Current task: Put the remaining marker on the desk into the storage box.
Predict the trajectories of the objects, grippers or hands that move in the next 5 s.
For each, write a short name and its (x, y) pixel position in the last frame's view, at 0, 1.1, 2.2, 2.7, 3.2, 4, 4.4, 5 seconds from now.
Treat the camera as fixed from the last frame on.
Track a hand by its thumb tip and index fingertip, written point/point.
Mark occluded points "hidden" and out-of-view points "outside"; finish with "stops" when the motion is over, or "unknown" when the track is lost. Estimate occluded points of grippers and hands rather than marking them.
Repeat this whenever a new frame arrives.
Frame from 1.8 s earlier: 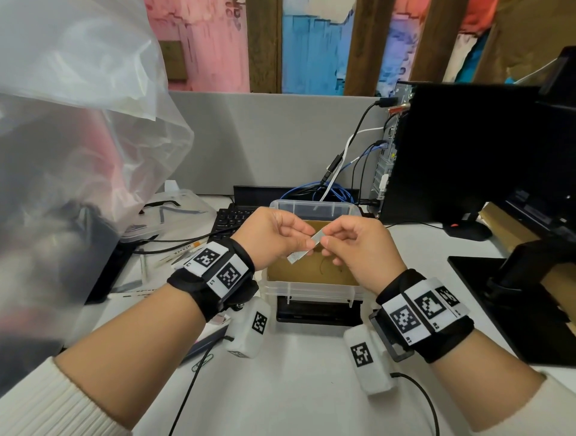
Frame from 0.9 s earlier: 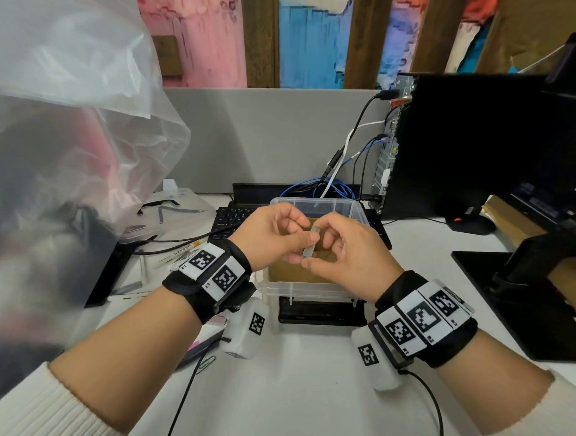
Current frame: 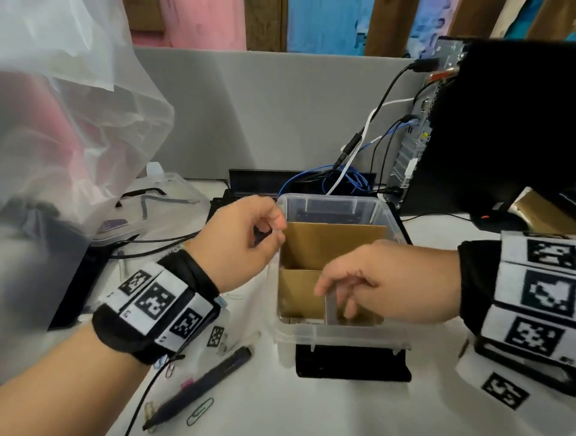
left hand: (283, 233)/(285, 232) (281, 242)/(286, 243) (281, 244)/(285, 244) (281, 244)/(284, 245) (281, 244)/(284, 246) (170, 325)/(167, 323) (194, 344)/(199, 334) (187, 332)/(196, 321)

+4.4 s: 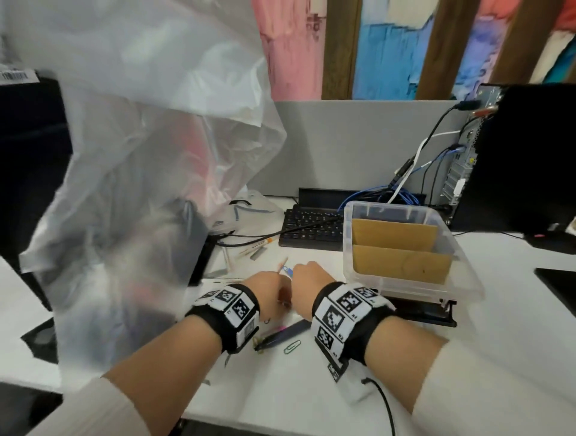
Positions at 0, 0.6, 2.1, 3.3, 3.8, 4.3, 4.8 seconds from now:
silver staple strip: hidden hidden (307, 225) (415, 235) (410, 245) (406, 247) (405, 246)
silver staple strip: hidden hidden (298, 278) (407, 238) (406, 245) stops
left hand: (285, 303)/(286, 298) (278, 295)/(282, 291) (294, 268)/(293, 267) (397, 239)/(390, 227) (404, 246)/(395, 235) (399, 247)/(397, 235) (397, 255)/(401, 238)
right hand: (294, 288)/(295, 278) (297, 295)/(292, 293) (318, 212)/(313, 220) (418, 239)/(415, 232) (406, 249)/(408, 237) (402, 252)/(407, 239) (410, 248)/(405, 235)

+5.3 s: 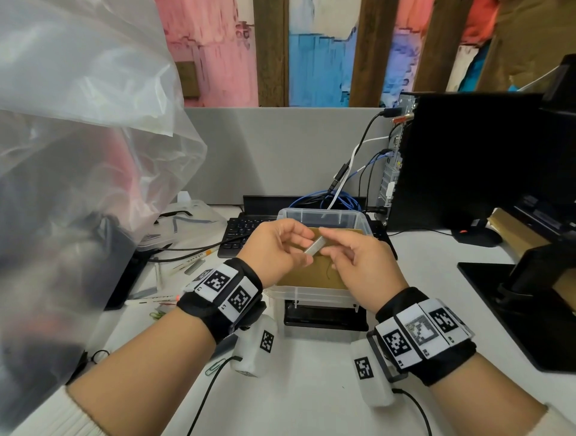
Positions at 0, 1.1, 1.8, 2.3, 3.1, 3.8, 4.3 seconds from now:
silver staple strip: (315, 246) (310, 287) hidden hidden hidden hidden hidden
silver staple strip: (315, 247) (310, 288) hidden hidden hidden hidden hidden
left hand: (311, 261)/(313, 240) (280, 235)/(293, 222) (280, 239)/(290, 222) (280, 238)/(290, 221) (188, 277)/(194, 277) (156, 309)/(164, 300) (167, 309)/(169, 303)
right hand: (332, 248)/(316, 225) (325, 275)/(295, 281) unknown

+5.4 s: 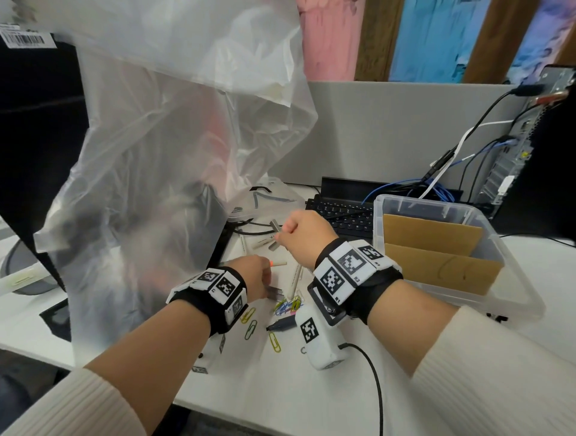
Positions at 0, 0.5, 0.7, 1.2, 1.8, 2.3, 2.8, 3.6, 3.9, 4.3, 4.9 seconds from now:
silver staple strip: (277, 229) (298, 228) (306, 233) (312, 233) (362, 214) (376, 233) (395, 231) (396, 221) (392, 219) (401, 208) (399, 212)
silver staple strip: (274, 292) (275, 285) (276, 281) (274, 273) (330, 234) (362, 229) (388, 230) (394, 221) (391, 219) (400, 208) (398, 213)
left hand: (270, 290)/(268, 282) (271, 282)/(267, 283) (272, 281)/(266, 282) (277, 272)/(270, 266) (331, 240)/(331, 220) (365, 232)/(365, 196) (392, 234)/(391, 214) (399, 222)/(396, 208) (400, 215)/(392, 204) (402, 205)/(401, 200) (401, 215)/(380, 210)
right hand: (279, 231)/(285, 235) (293, 229)/(301, 226) (298, 233)/(308, 231) (306, 232)/(314, 215) (364, 202)/(365, 193) (373, 220)/(367, 210) (396, 213)/(395, 210) (404, 202)/(406, 197) (402, 223)/(394, 181) (392, 230)/(393, 182) (417, 224)/(389, 200)

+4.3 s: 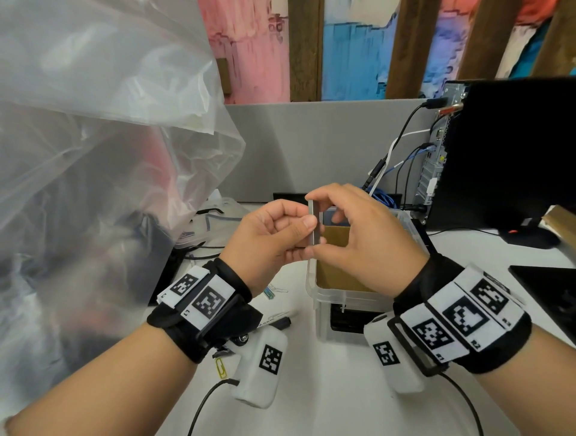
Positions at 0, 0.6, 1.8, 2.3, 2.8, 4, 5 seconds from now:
silver staple strip: (313, 223) (312, 227) (344, 317) hidden hidden hidden hidden
silver staple strip: (312, 223) (312, 228) (344, 317) hidden hidden hidden hidden
left hand: (311, 221)/(314, 215) (315, 229)/(297, 226) (319, 242)/(326, 227) (318, 244)/(327, 229) (319, 243)/(325, 225) (221, 274)/(224, 268) (238, 273)/(223, 271)
right hand: (308, 244)/(303, 200) (328, 236)/(299, 217) (351, 303)/(336, 307) unknown

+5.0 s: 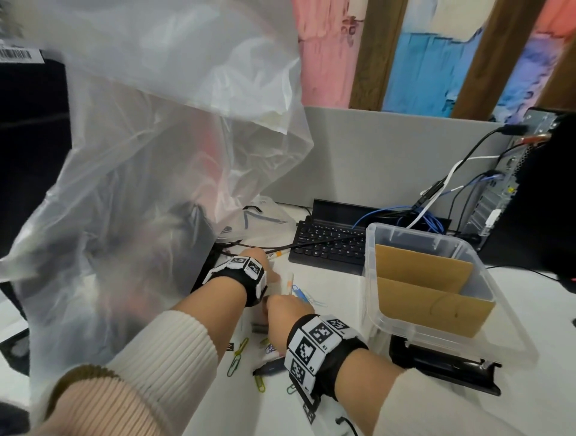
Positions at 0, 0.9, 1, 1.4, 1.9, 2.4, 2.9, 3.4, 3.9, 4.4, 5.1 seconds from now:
silver staple strip: hidden (333, 237) (373, 228) (441, 263) (438, 282) (442, 287) (441, 288) (436, 289) (437, 285) (442, 292) (429, 278)
silver staple strip: hidden (311, 244) (338, 244) (427, 269) (442, 289) (442, 288) (443, 289) (439, 290) (441, 286) (446, 295) (433, 279)
left hand: (274, 278)/(258, 273) (295, 251)/(292, 245) (318, 249)/(316, 241) (397, 271)/(403, 267) (418, 285)/(411, 280) (417, 288)/(410, 282) (432, 294)/(420, 281) (422, 292)/(420, 279) (420, 290)/(419, 279) (434, 292)/(429, 288) (424, 281)/(409, 274)
right hand: (277, 321)/(270, 313) (341, 241)/(344, 247) (378, 233)/(384, 239) (444, 269)/(449, 268) (448, 291)/(450, 286) (448, 292)/(452, 289) (447, 293)/(447, 289) (439, 298)/(445, 293) (444, 292)/(448, 284) (443, 298)/(441, 287) (446, 279)/(406, 269)

